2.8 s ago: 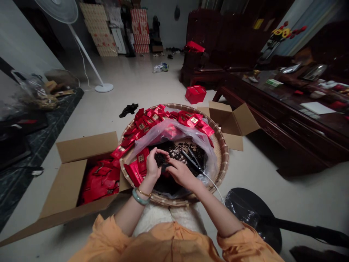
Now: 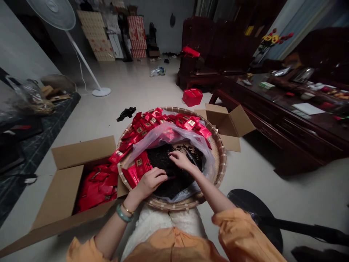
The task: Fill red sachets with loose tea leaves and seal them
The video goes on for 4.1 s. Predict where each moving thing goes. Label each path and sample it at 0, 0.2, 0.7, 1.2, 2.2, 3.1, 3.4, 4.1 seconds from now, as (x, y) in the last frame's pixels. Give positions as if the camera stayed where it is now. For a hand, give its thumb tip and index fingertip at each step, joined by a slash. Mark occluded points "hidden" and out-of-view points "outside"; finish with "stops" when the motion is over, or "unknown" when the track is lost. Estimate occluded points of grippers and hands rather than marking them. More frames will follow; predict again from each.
left hand: (164, 179)/(169, 179) (166, 179)/(169, 179) (164, 179)/(167, 180) (165, 178)/(165, 179) (166, 174)/(168, 175) (167, 175)/(169, 175) (167, 176)/(169, 175) (168, 170)/(170, 164)
right hand: (171, 158)/(168, 155) (161, 154)/(162, 145) (156, 164)/(150, 153) (157, 164)/(154, 160) (176, 155)/(173, 150) (175, 173)/(167, 170) (175, 173)/(167, 169) (173, 170)/(173, 169)

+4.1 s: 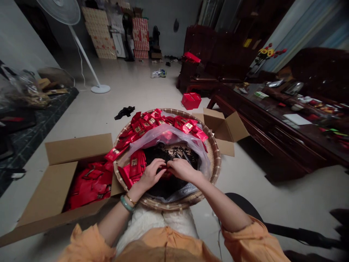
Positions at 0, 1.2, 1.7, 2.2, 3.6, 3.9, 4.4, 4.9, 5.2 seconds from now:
red foil sachet with gold label: (165, 172) (165, 171) (165, 171) (164, 170) (164, 175) (163, 176) (163, 181) (163, 181) (163, 177)
black corded heat sealer: (187, 158) (187, 158) (185, 158) (184, 159) (175, 162) (175, 161) (173, 164) (173, 164) (176, 156)
left hand: (165, 170)/(167, 164) (172, 177)/(170, 169) (169, 170)/(169, 168) (165, 165)/(169, 168) (167, 165)/(169, 163) (164, 164)/(167, 169) (173, 177)/(170, 173) stops
right hand: (169, 170)/(169, 169) (169, 166)/(167, 166) (173, 156)/(169, 155) (186, 166)/(188, 157) (174, 165)/(172, 163) (174, 165)/(173, 162) (172, 167)/(171, 166) (173, 167)/(172, 167) (177, 161)/(176, 161)

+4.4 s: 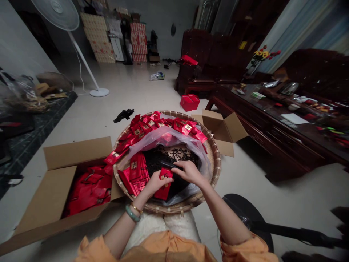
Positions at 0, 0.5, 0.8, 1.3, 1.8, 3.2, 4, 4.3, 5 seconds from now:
red foil sachet with gold label: hidden hidden hidden hidden hidden hidden (137, 164) (145, 164) (165, 171)
black corded heat sealer: (172, 166) (173, 166) (176, 158) (173, 164) (173, 163) hidden hidden (183, 172) (183, 172)
left hand: (173, 179)/(170, 175) (173, 182)/(169, 177) (172, 181)/(168, 176) (161, 167)/(171, 179) (160, 166)/(170, 178) (164, 169)/(172, 181) (136, 167)/(134, 160) (146, 167)/(139, 160) (157, 174)/(158, 171)
right hand: (172, 169)/(171, 168) (173, 169)/(172, 169) (177, 162)/(175, 162) (173, 167)/(171, 167) (173, 167)/(172, 166) (169, 164)/(171, 169) (171, 158)/(168, 158) (152, 174)/(152, 169) (173, 166)/(172, 157)

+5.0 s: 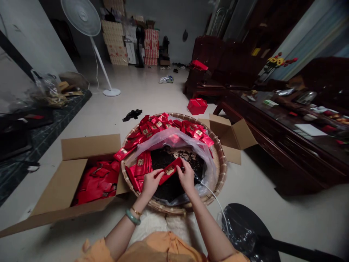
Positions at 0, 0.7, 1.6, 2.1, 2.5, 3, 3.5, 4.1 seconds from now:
left hand: (163, 173)/(164, 170) (164, 178)/(166, 175) (164, 179)/(165, 177) (165, 180)/(167, 177) (164, 180)/(165, 178) (165, 181)/(167, 178) (165, 181)/(166, 178) (164, 176)/(164, 176)
right hand: (178, 166)/(178, 158) (181, 170)/(181, 161) (182, 171)/(181, 166) (182, 169)/(181, 163) (181, 172)/(181, 164) (180, 171)/(178, 169) (181, 170)/(180, 172) (174, 178)/(173, 176)

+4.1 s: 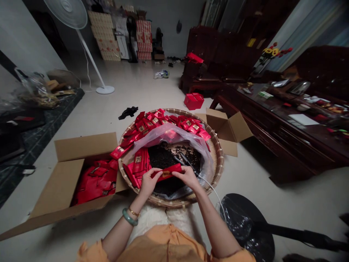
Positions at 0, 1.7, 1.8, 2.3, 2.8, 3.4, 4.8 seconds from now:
red foil sachet with gold label: (168, 172) (167, 176) (166, 176) (153, 167) (149, 166) (151, 166) (165, 165)
handful of dark tea leaves: hidden hidden hidden hidden hidden (168, 163) (178, 152)
left hand: (162, 172)/(162, 172) (162, 183)/(167, 169) (162, 183)/(167, 169) (156, 171)/(150, 161) (153, 171)/(146, 161) (155, 169)/(148, 161) (167, 169)/(163, 159)
right hand: (172, 173)/(171, 171) (173, 166)/(163, 174) (171, 167)/(161, 175) (167, 171)/(171, 158) (158, 170)/(159, 160) (170, 156)/(169, 155) (184, 145)/(179, 143)

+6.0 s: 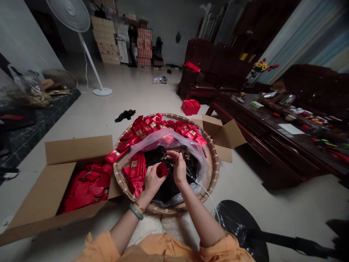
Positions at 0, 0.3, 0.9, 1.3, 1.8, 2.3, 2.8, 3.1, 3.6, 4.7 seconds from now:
right hand: (180, 154)/(170, 153) (172, 159)/(166, 156) (170, 167)/(165, 156) (167, 169)/(162, 167) (162, 174)/(163, 174) (167, 166)/(171, 176) (164, 165)/(164, 174) (170, 161)/(165, 163) (170, 183)/(166, 177) (171, 162)/(169, 160)

